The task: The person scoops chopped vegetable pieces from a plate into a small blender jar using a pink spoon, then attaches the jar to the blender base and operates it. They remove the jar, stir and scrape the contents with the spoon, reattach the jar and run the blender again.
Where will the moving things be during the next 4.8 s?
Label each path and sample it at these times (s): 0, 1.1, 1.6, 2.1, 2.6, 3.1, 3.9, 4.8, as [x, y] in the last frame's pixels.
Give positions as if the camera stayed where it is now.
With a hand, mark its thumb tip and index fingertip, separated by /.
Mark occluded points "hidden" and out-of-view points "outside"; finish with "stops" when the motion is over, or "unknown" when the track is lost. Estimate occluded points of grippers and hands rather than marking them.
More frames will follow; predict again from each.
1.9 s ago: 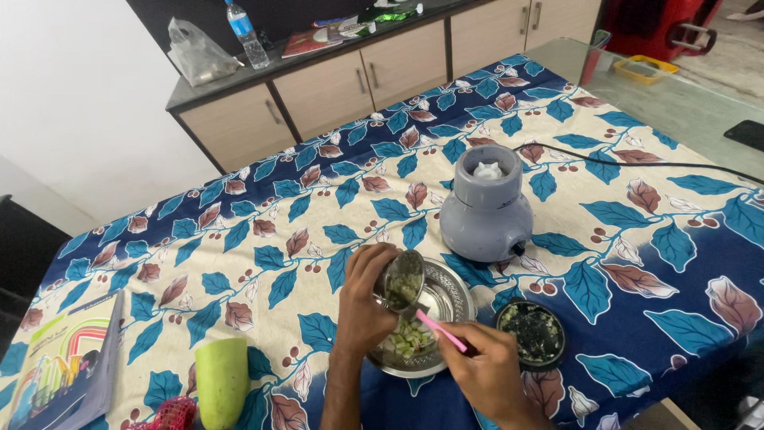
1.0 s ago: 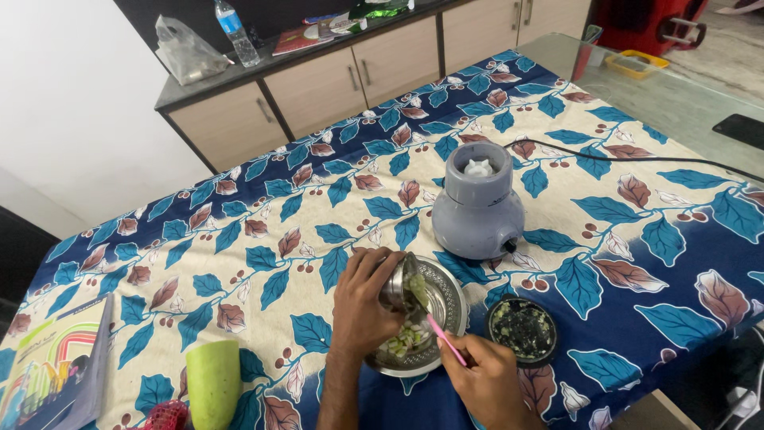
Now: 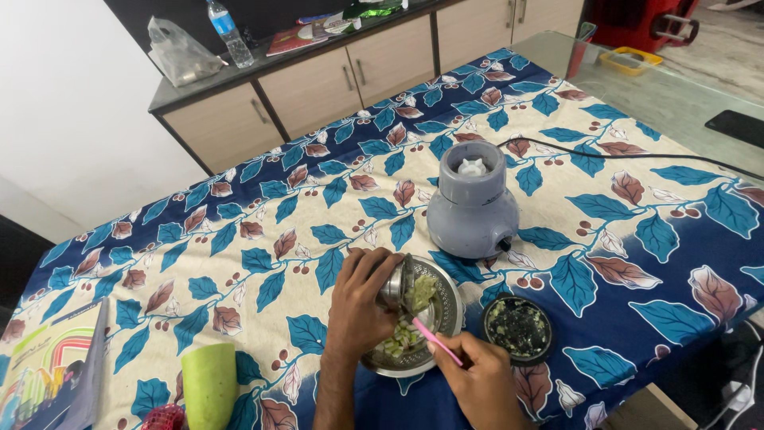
pink-handled knife: [421, 327] [427, 328] [429, 307] [427, 318] [421, 325] [423, 326] [452, 324] [445, 297]
right hand: [433, 348]/[442, 346] [443, 350]/[448, 341] [442, 326]/[447, 320] [435, 345]/[438, 334] [427, 353]/[441, 354] [432, 353]/[439, 345] [466, 352]/[471, 341] [468, 321]/[467, 308]

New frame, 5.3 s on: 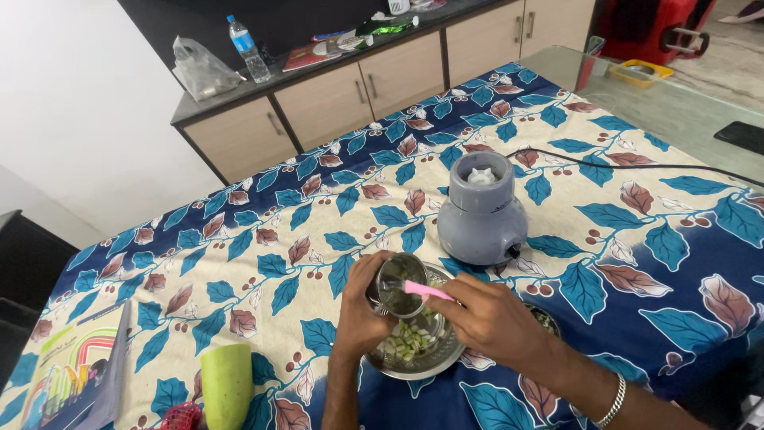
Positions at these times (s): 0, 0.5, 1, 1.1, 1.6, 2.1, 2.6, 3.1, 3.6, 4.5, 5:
pink-handled knife: [414, 288] [433, 265] [417, 262] [416, 263] [431, 262] [415, 273] [424, 267] [423, 265] [415, 265] [420, 268] [437, 290]
right hand: [449, 314]/[429, 297] [466, 268]/[449, 262] [454, 275]/[441, 264] [449, 277]/[436, 266] [456, 259]/[446, 254] [445, 277]/[433, 270] [446, 261]/[436, 254] [449, 257]/[436, 253] [449, 263]/[435, 254] [449, 263]/[433, 255] [458, 298]/[449, 290]

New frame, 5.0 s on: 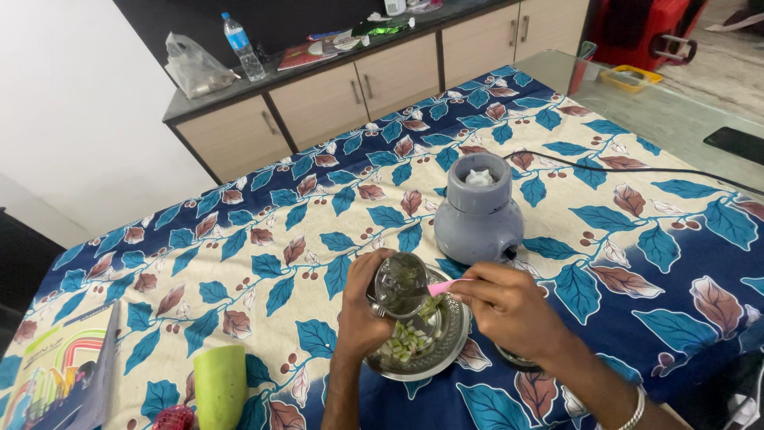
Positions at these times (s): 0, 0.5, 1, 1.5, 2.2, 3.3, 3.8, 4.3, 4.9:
pink-handled knife: [436, 289] [434, 312] [438, 292] [430, 270] [421, 280] [435, 274] [441, 273] [446, 272] [440, 295]
right hand: [456, 297]/[448, 290] [461, 325]/[453, 307] [462, 303]/[460, 287] [454, 280]/[453, 266] [443, 288]/[439, 274] [450, 276]/[450, 264] [458, 274]/[455, 268] [469, 268]/[464, 265] [463, 295]/[459, 290]

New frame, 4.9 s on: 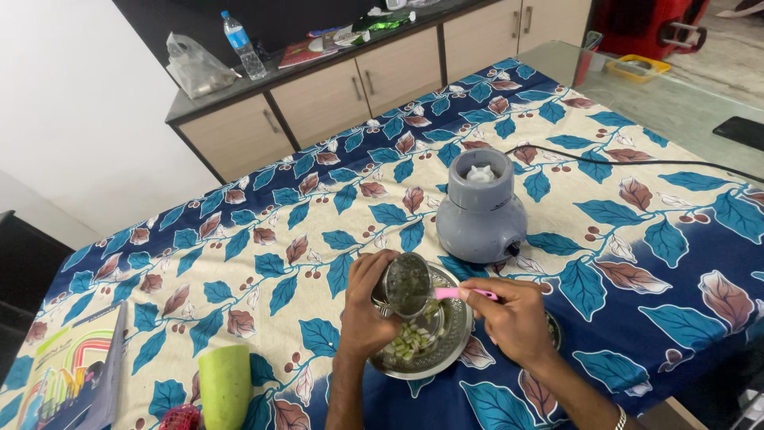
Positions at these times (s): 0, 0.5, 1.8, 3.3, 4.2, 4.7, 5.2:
pink-handled knife: [442, 293] [446, 297] [438, 335] [430, 288] [431, 311] [435, 299] [433, 315]
left hand: [410, 306]/[394, 255] [409, 305]/[395, 258] [399, 321]/[409, 269] [393, 315]/[395, 262] [398, 313]/[389, 260] stops
right hand: [465, 292]/[460, 288] [464, 305]/[462, 293] [450, 363]/[457, 357] [465, 308]/[439, 286] [458, 326]/[453, 311] [457, 309]/[455, 297] [452, 328]/[454, 314]

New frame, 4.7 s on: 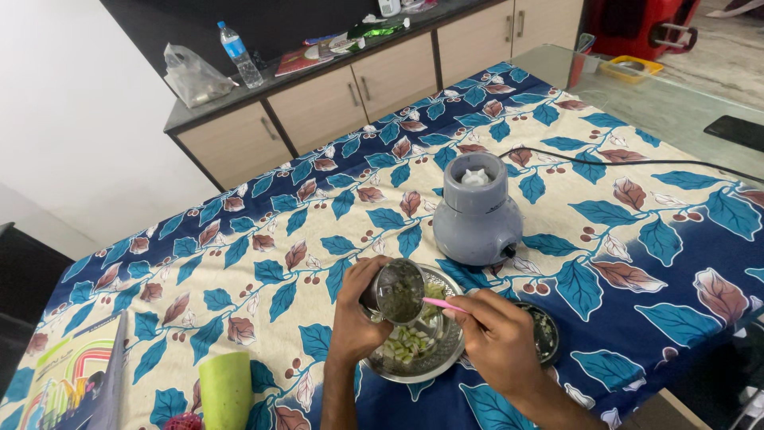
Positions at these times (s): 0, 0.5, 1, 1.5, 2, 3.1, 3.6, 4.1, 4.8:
pink-handled knife: [431, 301] [429, 318] [428, 319] [431, 308] [428, 321] [430, 319] [428, 332] [440, 335] [449, 336]
left hand: [397, 314]/[387, 262] [400, 317]/[389, 263] [398, 313]/[387, 261] [397, 313]/[387, 262] [399, 317]/[391, 264] [395, 318]/[393, 266] [399, 323]/[398, 270] [393, 329]/[400, 272] [389, 330]/[395, 272]
right hand: [453, 311]/[450, 298] [448, 330]/[450, 316] [444, 335]/[448, 319] [442, 326]/[445, 310] [439, 337]/[440, 322] [439, 335]/[440, 320] [442, 353]/[444, 340] [452, 360]/[460, 357] [464, 365]/[467, 357]

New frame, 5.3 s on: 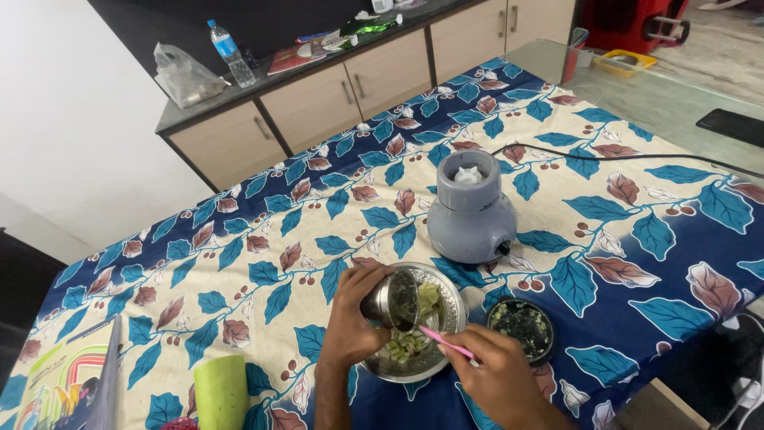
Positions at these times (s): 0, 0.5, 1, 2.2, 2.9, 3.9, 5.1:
right hand: [444, 354]/[445, 341] [428, 346]/[436, 337] [430, 345]/[440, 341] [432, 359]/[436, 352] [449, 374]/[452, 366] [448, 361]/[450, 351] [442, 364]/[448, 353]

